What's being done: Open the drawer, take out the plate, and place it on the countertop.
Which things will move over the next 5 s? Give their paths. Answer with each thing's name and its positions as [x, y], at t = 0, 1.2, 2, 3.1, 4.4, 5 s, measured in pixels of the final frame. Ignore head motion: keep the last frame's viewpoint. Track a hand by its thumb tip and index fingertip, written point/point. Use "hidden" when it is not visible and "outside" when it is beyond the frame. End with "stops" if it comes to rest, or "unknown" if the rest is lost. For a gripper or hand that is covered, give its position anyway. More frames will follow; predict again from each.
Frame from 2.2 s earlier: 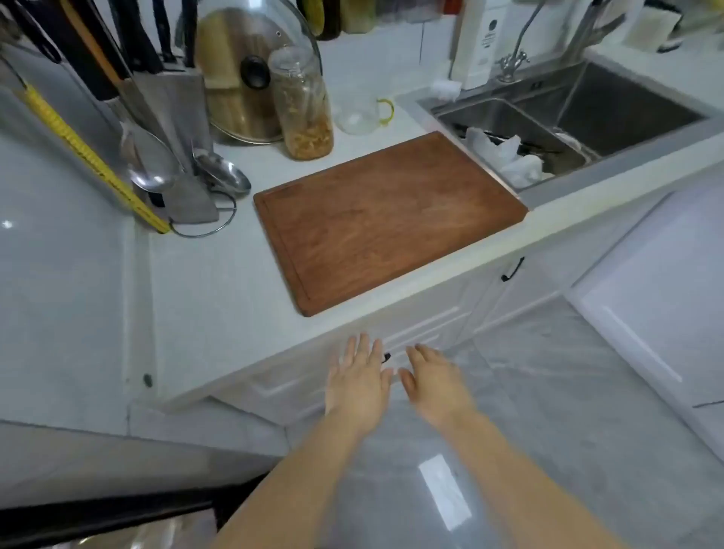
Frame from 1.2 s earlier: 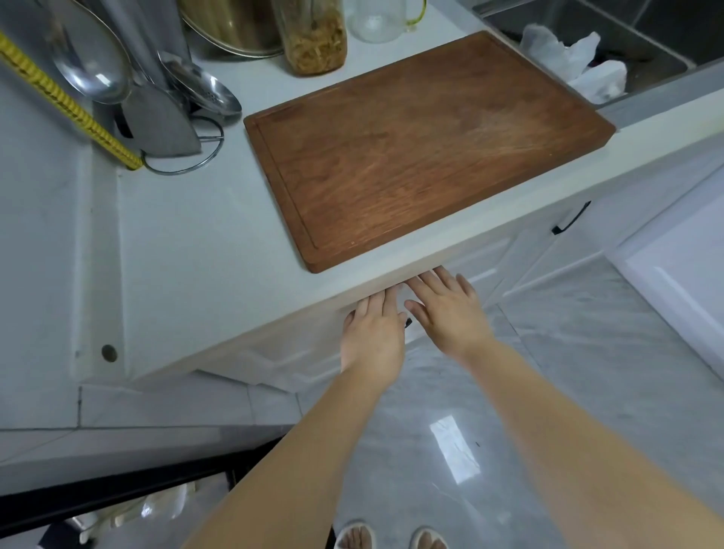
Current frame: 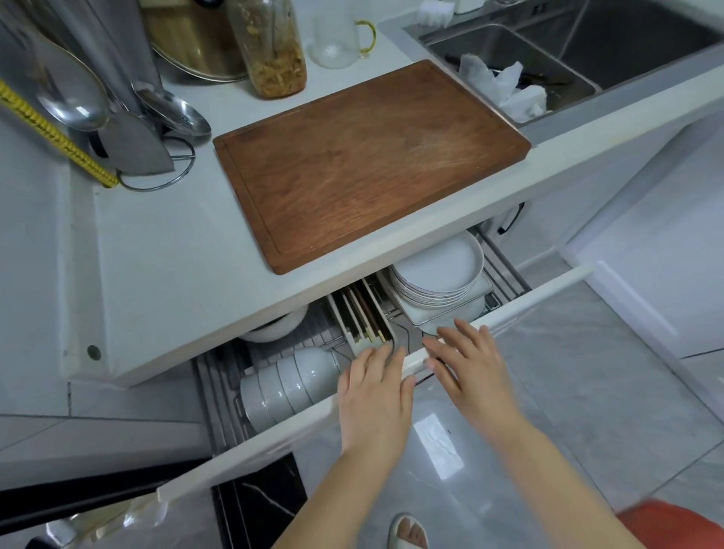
white drawer with wire dish rack: [368, 345] [411, 413] [423, 358] stops
round white plate: [437, 260] [437, 260] [437, 260] [498, 308] outside outside
left hand: [414, 381]/[411, 370] [475, 487]/[476, 477] [466, 372]/[456, 364] [438, 330]/[448, 299] outside outside
right hand: [433, 351]/[427, 344] [497, 468]/[495, 469] [524, 376]/[527, 358] [538, 356]/[525, 334] outside outside

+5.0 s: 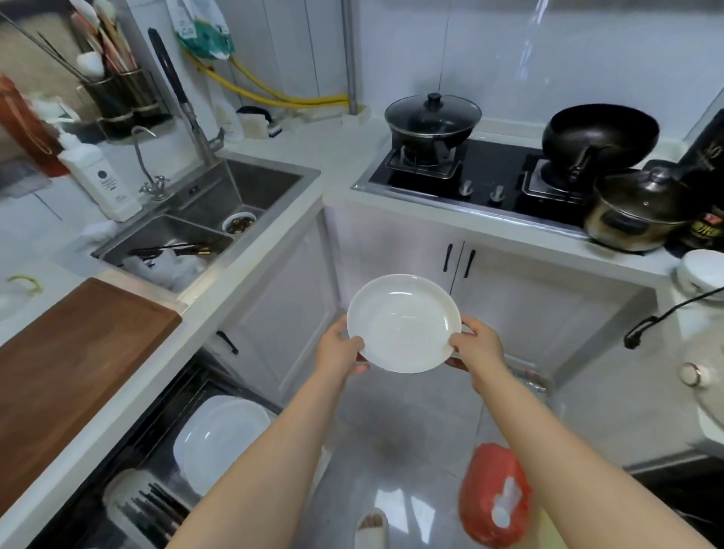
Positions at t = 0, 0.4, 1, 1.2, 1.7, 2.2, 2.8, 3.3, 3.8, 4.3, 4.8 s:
round white plate: [404, 323] [390, 282] [387, 225] [374, 212] [337, 181] [318, 155] [302, 136] [286, 133] [283, 136] [284, 140] [284, 144]
left hand: [359, 348]/[355, 316] [349, 302]/[346, 278] [359, 245]/[348, 231] [349, 233]/[335, 221] [313, 196]/[303, 187] [295, 166]/[290, 167] [281, 142]/[277, 143] [263, 138]/[260, 141] [262, 142]/[258, 146] [262, 147]/[261, 147] [262, 150]/[261, 152]
right hand: [454, 346]/[451, 316] [433, 302]/[438, 279] [423, 233]/[422, 218] [409, 217]/[407, 204] [368, 185]/[367, 174] [345, 162]/[345, 156] [328, 139]/[324, 135] [307, 136]/[310, 134] [302, 136]/[300, 134] [303, 142]/[301, 138] [303, 145]/[301, 143]

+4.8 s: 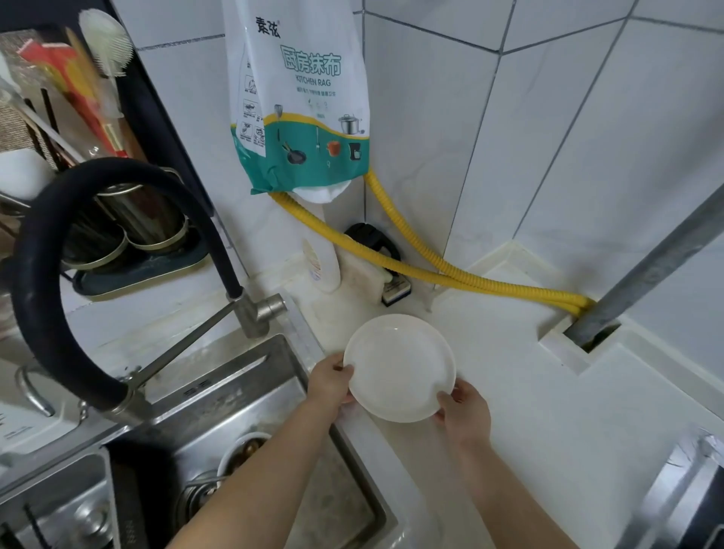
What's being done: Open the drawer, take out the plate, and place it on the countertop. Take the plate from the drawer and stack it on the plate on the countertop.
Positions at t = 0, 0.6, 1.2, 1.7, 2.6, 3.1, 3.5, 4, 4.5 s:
left hand: [350, 367]/[350, 357] [312, 454]/[308, 445] outside outside unknown
right hand: [439, 398]/[438, 380] [371, 450]/[381, 419] outside outside unknown

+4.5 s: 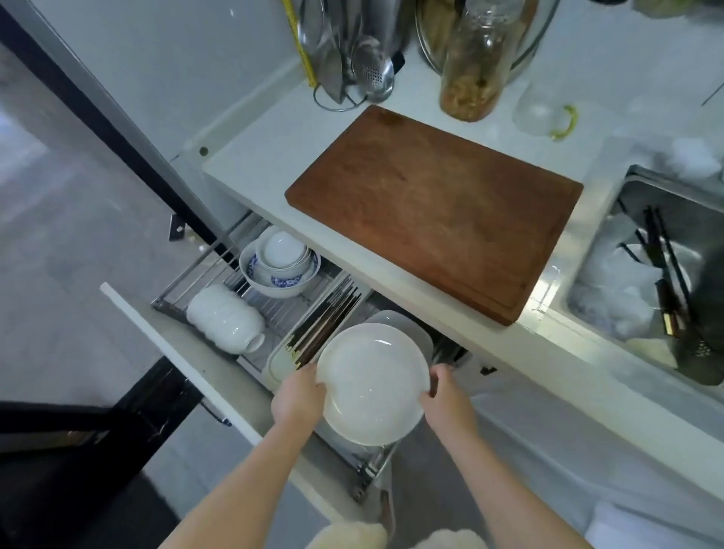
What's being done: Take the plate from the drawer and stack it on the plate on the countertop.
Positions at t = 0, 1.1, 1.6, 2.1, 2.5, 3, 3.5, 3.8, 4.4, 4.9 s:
round white plate: [373, 383] outside outside outside outside outside outside stops
left hand: [315, 381]/[320, 377] outside outside outside outside outside outside outside [682, 406]/[640, 394] [469, 419]/[448, 427]
right hand: [422, 394]/[423, 380] outside outside outside outside outside outside outside outside [542, 422]/[546, 422]

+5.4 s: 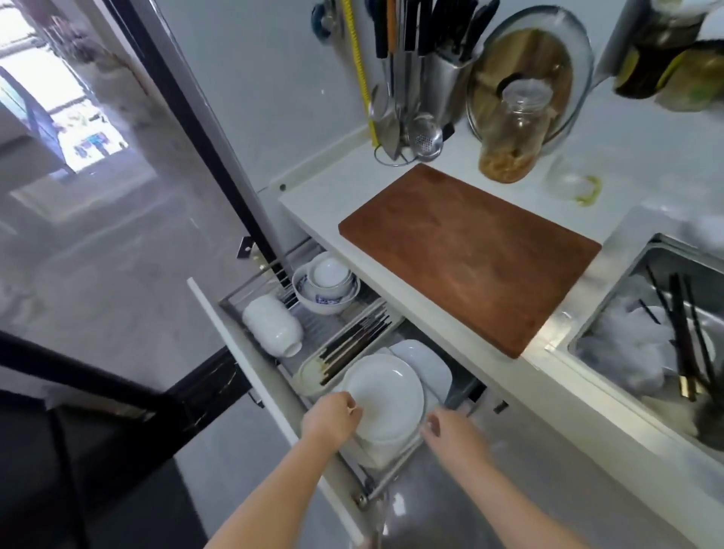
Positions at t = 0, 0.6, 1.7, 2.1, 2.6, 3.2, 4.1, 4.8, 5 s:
round white plate: [382, 396] [381, 395] [384, 396] [433, 424] outside outside outside outside outside
left hand: [361, 405]/[355, 404] [346, 389]/[343, 379] [339, 381]/[342, 377] [370, 402]/[375, 383] [689, 465]/[667, 437] outside outside outside outside
right hand: [422, 421]/[426, 426] [412, 410]/[424, 408] [426, 413]/[434, 406] [489, 452]/[493, 448] outside outside unknown

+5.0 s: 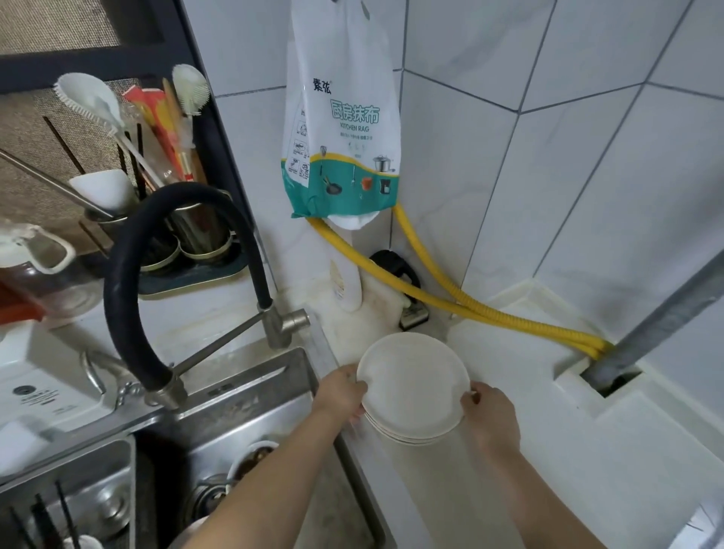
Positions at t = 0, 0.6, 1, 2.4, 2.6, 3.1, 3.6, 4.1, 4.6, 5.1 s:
left hand: [359, 383]/[365, 368] [328, 488]/[322, 486] outside unknown
right hand: [470, 397]/[463, 406] [443, 461]/[443, 457] outside unknown

